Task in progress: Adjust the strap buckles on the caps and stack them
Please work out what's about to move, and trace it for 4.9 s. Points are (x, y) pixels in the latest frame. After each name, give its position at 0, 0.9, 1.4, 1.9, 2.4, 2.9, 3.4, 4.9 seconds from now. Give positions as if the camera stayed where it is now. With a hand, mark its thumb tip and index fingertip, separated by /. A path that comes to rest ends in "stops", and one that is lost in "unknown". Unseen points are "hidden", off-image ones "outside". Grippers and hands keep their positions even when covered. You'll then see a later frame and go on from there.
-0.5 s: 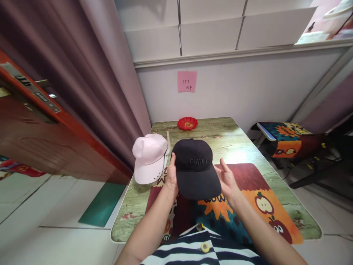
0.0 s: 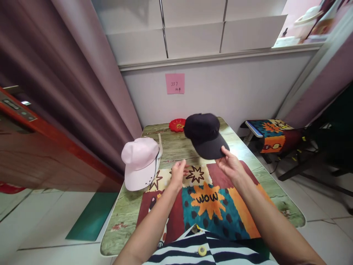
black baseball cap: (205, 135) (229, 146) (229, 149) stops
pink baseball cap: (140, 163) (140, 163) (140, 163) (140, 163) (144, 165) (138, 161) (175, 159) (186, 163)
left hand: (185, 160)/(188, 163) (190, 178)/(192, 179) (190, 178)/(192, 180) (184, 175)/(182, 169) (143, 150)/(132, 146) (129, 148)/(121, 146) (165, 141)/(158, 138) (186, 175)/(182, 180)
right hand: (220, 148)/(220, 144) (239, 160)/(245, 161) (241, 160)/(249, 162) (211, 164)/(211, 160) (208, 165)/(207, 164) (208, 165)/(207, 164) (205, 166)/(201, 165) (191, 175)/(195, 177)

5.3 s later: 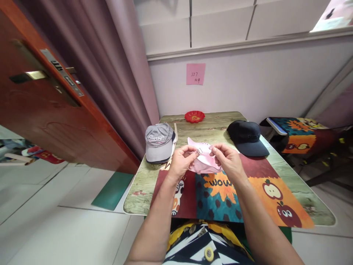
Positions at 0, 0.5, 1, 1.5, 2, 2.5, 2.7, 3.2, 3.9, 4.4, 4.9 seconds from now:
left hand: (202, 153)/(199, 153) (205, 154)/(203, 152) (201, 153)/(199, 147) (199, 154)/(196, 148) (205, 156)/(201, 148) (205, 157)/(201, 149) (206, 157)/(201, 149) stops
right hand: (212, 148)/(211, 152) (204, 151)/(206, 156) (211, 149)/(212, 143) (211, 146)/(207, 142) (207, 146)/(208, 152) (206, 148)/(207, 152) (206, 149)/(206, 153) (205, 151)/(206, 156) stops

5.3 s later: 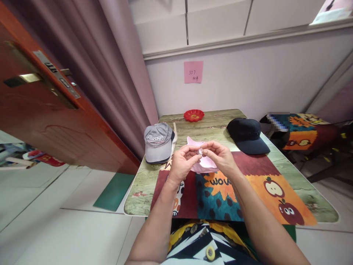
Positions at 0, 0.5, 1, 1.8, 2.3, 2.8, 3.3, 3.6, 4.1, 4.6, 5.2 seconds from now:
left hand: (203, 157)/(201, 150) (201, 151)/(197, 153) (194, 147)/(193, 149) (192, 147)/(191, 150) (196, 148)/(195, 150) (204, 157)/(208, 149) (208, 156)/(205, 158) (208, 154)/(204, 156) (209, 153)/(204, 155) (211, 155)/(205, 153) (209, 157)/(207, 153)
right hand: (203, 152)/(202, 148) (199, 155)/(197, 149) (198, 154)/(197, 151) (198, 155)/(199, 151) (200, 151)/(199, 152) (206, 147)/(207, 152) (211, 148)/(211, 153) (207, 151)/(212, 156) (206, 152)/(211, 157) stops

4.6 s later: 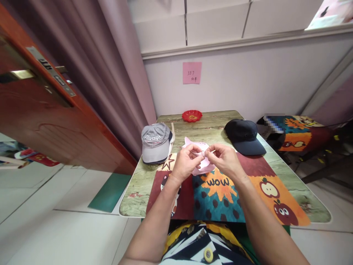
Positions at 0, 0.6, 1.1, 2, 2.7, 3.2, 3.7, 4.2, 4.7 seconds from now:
left hand: (207, 156)/(201, 154) (205, 158)/(204, 154) (204, 157)/(205, 154) (202, 157)/(203, 154) (202, 158)/(203, 153) (202, 159)/(202, 154) (200, 157)/(199, 152) (197, 151)/(195, 156) (192, 152)/(189, 155)
right hand: (207, 154)/(208, 157) (206, 155)/(207, 159) (205, 154)/(207, 158) (203, 153)/(204, 156) (203, 151)/(203, 153) (203, 153)/(204, 156) (198, 161)/(197, 148) (198, 156)/(197, 148) (200, 154)/(199, 149)

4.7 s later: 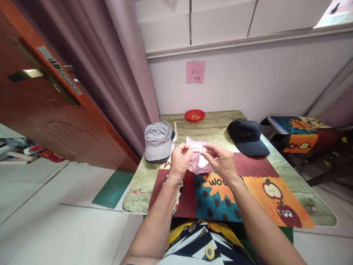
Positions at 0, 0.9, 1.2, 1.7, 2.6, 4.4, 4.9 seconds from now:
pink baseball cap: (199, 156) (200, 151) (200, 130) (197, 127) (203, 130) (249, 131) (249, 131)
left hand: (195, 151)/(192, 154) (197, 147)/(194, 152) (198, 124)/(196, 128) (199, 133)/(197, 136) (189, 133)/(191, 129) (204, 163)/(204, 165) (204, 166)/(205, 167)
right hand: (202, 153)/(202, 148) (205, 148)/(206, 153) (207, 125)/(207, 129) (204, 132)/(205, 138) (216, 135)/(213, 133) (263, 147)/(266, 148) unknown

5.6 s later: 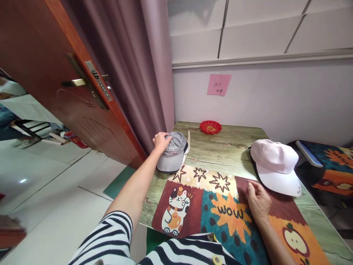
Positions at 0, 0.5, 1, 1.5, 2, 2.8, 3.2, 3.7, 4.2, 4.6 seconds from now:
gray cap with white lettering: (172, 151) (171, 144) (211, 170) (221, 161) (221, 167) (221, 174) (216, 175) (217, 178) stops
left hand: (171, 137)/(169, 135) (170, 132)/(167, 132) (207, 150)/(201, 148) (217, 156)/(219, 156) (214, 163)/(215, 154) (217, 160)/(213, 156) (216, 159)/(215, 158) (221, 166)/(221, 162) (218, 162)/(218, 160) (218, 162)/(217, 158)
right hand: (249, 183)/(249, 182) (244, 181)/(243, 181) (225, 144)/(216, 154) (234, 140)/(229, 143) (236, 161)/(233, 158) (237, 155)/(235, 156) (221, 157)/(221, 162) (221, 157)/(223, 165) (230, 154)/(222, 157) (225, 160)/(222, 165)

